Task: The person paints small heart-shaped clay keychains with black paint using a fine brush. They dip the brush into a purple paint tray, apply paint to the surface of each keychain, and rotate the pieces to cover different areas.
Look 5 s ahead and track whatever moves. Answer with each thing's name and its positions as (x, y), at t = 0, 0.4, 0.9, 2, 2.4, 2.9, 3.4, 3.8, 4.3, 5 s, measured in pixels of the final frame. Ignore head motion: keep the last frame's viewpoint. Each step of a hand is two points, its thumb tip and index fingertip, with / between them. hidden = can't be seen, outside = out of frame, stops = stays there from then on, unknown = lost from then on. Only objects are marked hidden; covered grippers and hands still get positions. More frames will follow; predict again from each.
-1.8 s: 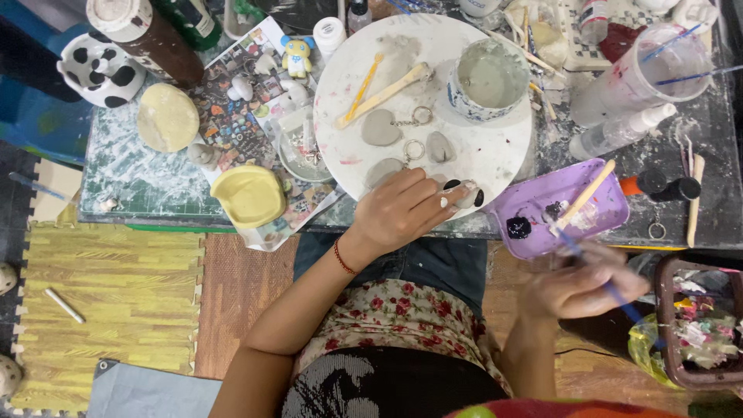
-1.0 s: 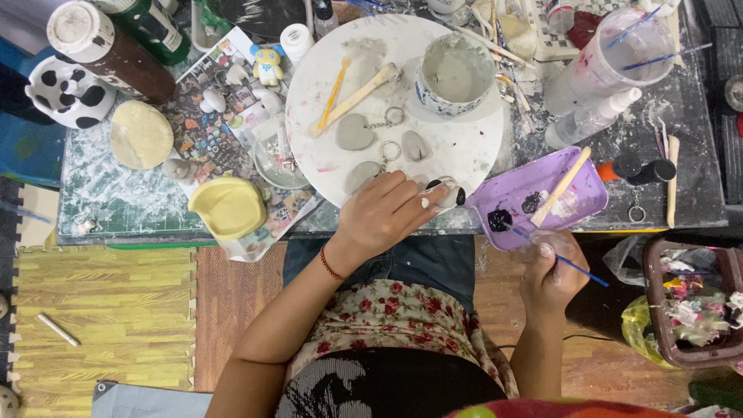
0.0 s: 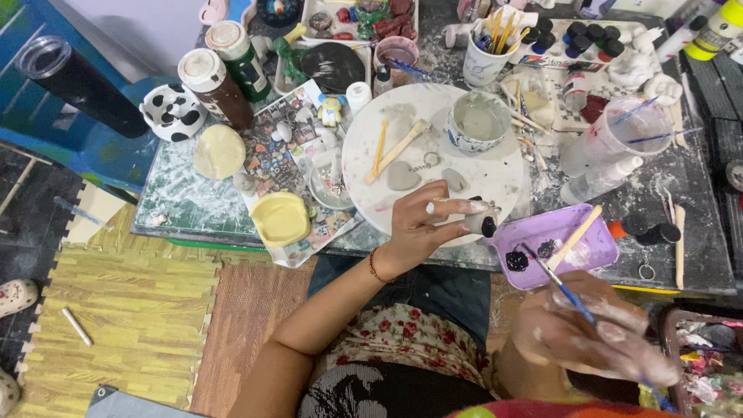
blue fine paintbrush: (590, 318) (556, 322) (558, 314) (593, 316) (607, 338) (600, 326) (590, 329) (594, 334) (615, 304) (597, 302)
clay heart keychain with black patches: (478, 219) (472, 223) (457, 221) (461, 224) (495, 231) (487, 236) (486, 237) (485, 235) (495, 233) (496, 233)
left hand: (471, 232)/(469, 206) (462, 232)/(462, 220) (446, 227)/(453, 229) (460, 231)/(450, 208) (490, 242)/(488, 216) (481, 248)/(480, 221) (481, 247)/(476, 221) (478, 245)/(475, 219) (485, 251)/(489, 217) (489, 253)/(490, 219)
right hand: (613, 342)/(623, 326) (580, 348)/(578, 320) (571, 331)/(566, 298) (598, 323)/(592, 302) (613, 321)/(653, 314) (597, 311)/(626, 312) (588, 316)/(629, 314) (596, 325)/(650, 327) (623, 302)/(625, 292) (603, 286)/(598, 292)

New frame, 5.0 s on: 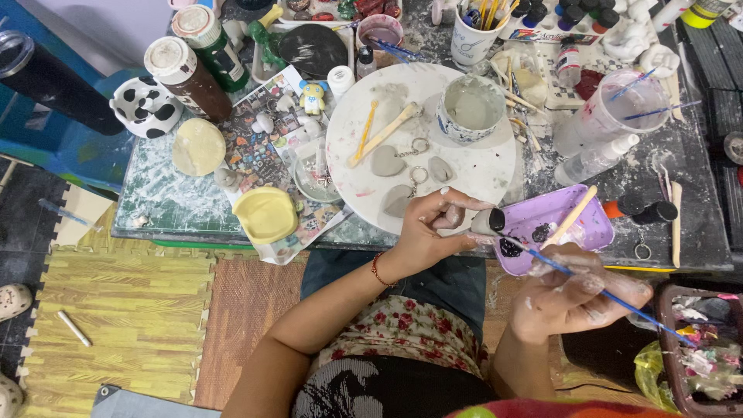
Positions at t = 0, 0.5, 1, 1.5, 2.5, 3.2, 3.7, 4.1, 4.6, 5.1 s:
blue fine paintbrush: (594, 288) (603, 290) (617, 282) (588, 310) (593, 277) (597, 291) (637, 295) (566, 281) (564, 282) (575, 301)
clay heart keychain with black patches: (488, 221) (490, 221) (491, 221) (494, 221) (495, 221) (496, 221) (502, 224) (511, 223) (505, 224) (503, 225)
left hand: (481, 241)/(481, 206) (479, 241)/(481, 205) (479, 244)/(482, 207) (486, 241)/(485, 206) (488, 245)/(487, 208) (488, 245)/(487, 208) (495, 246)/(496, 211) (510, 241)/(507, 209) (504, 242)/(502, 214) (497, 241)/(498, 216)
right hand: (600, 272)/(595, 278) (607, 276)/(610, 271) (622, 268)/(615, 270) (607, 306)/(643, 296) (604, 271)/(596, 259) (613, 289)/(600, 282) (640, 290)/(637, 283) (554, 265)/(551, 266) (554, 272)/(549, 269) (577, 302)/(585, 293)

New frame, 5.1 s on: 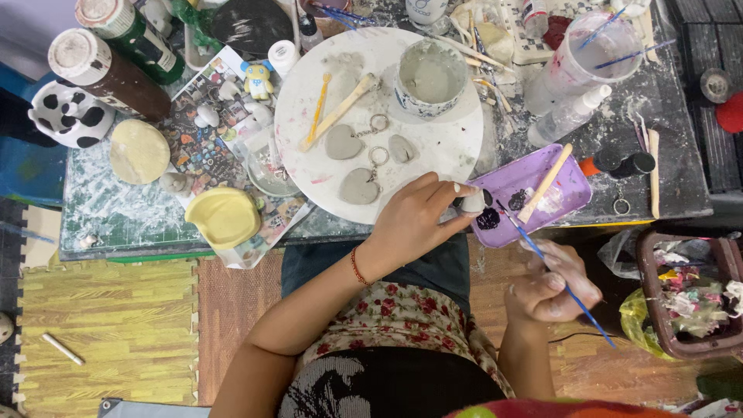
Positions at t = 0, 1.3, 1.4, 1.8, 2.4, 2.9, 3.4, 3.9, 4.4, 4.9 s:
blue fine paintbrush: (555, 273) (540, 264) (540, 264) (542, 265) (533, 264) (533, 265) (534, 266) (549, 276) (540, 265) (535, 264)
right hand: (557, 274)/(565, 264) (538, 257)/(538, 244) (537, 255)/(533, 241) (537, 257)/(531, 247) (530, 256)/(530, 243) (530, 254)/(525, 241) (531, 260)/(533, 248) (548, 268)/(539, 258) (540, 258)/(533, 246) (527, 249)/(531, 242)

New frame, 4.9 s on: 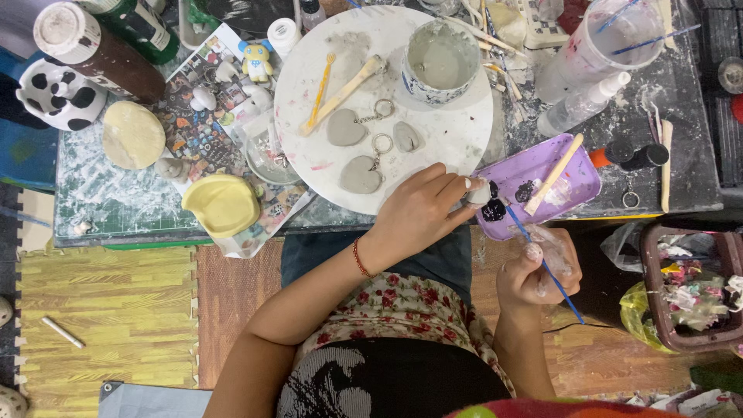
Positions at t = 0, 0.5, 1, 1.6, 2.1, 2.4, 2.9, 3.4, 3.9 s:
blue fine paintbrush: (542, 259) (541, 259) (548, 269) (538, 270) (554, 273) (577, 250) (562, 252) (561, 250) (566, 233)
right hand: (534, 243)/(538, 237) (537, 244)/(536, 233) (549, 253)/(540, 248) (537, 254)/(528, 250) (562, 263)/(552, 253) (592, 253)/(593, 255) (575, 254)/(596, 248) (578, 253)/(578, 257) (591, 234)/(589, 236)

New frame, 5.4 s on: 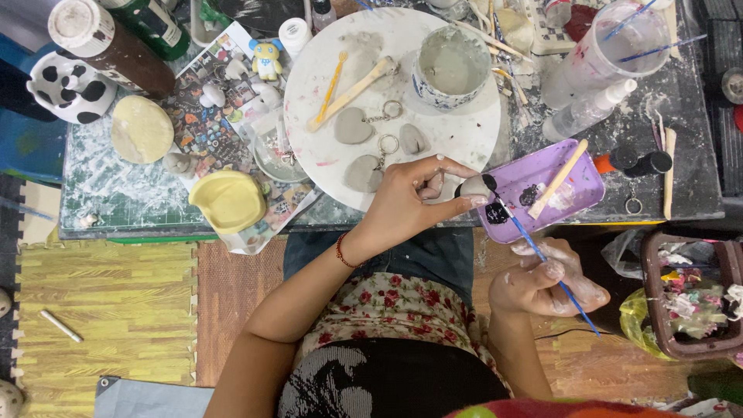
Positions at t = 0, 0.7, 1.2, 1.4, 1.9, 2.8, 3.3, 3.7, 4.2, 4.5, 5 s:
blue fine paintbrush: (546, 262) (551, 262) (564, 250) (580, 244) (555, 193) (548, 186) (559, 185) (625, 178) (584, 242) (576, 242) (565, 236)
left hand: (471, 207)/(470, 177) (471, 205)/(470, 175) (470, 203)/(471, 174) (466, 204)/(472, 172) (458, 195)/(468, 167) (452, 198)/(469, 173) (449, 209)/(463, 172) (458, 203)/(462, 172) (471, 215)/(466, 185) (482, 215)/(472, 184) (482, 214)/(474, 184)
right hand: (556, 267)/(567, 263) (567, 268)/(576, 267) (585, 258)/(585, 256) (597, 255)/(587, 244) (467, 203)/(523, 213) (470, 206)/(523, 220) (476, 204)/(531, 219) (573, 209)/(579, 212) (578, 233)/(568, 227) (578, 235)/(561, 233) (564, 226)/(549, 225)

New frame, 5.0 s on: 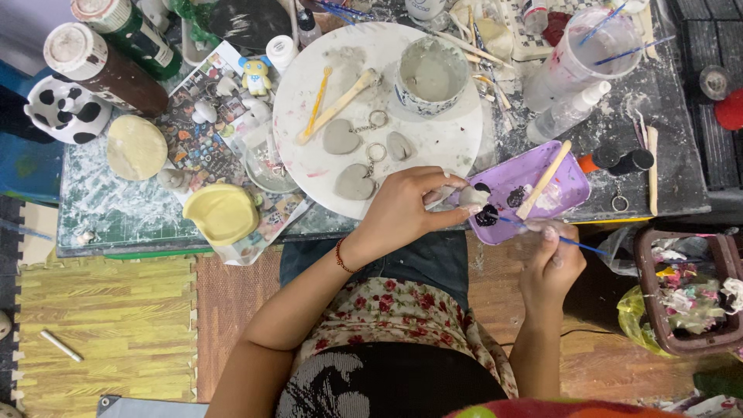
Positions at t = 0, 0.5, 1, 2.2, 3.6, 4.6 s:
blue fine paintbrush: (555, 236) (595, 249) (565, 268) (648, 201) (609, 197) (608, 211)
clay heart keychain with black patches: (475, 197) (471, 203) (465, 207) (465, 176) (452, 162) (452, 170)
left hand: (471, 217)/(462, 188) (461, 221)/(464, 194) (458, 225)/(454, 198) (457, 203)/(444, 172) (452, 206)/(426, 158) (446, 208)/(431, 157)
right hand: (553, 226)/(540, 226) (603, 241)/(583, 239) (572, 262)/(577, 254) (708, 195)/(656, 188) (611, 209)/(711, 207) (635, 230)/(606, 198)

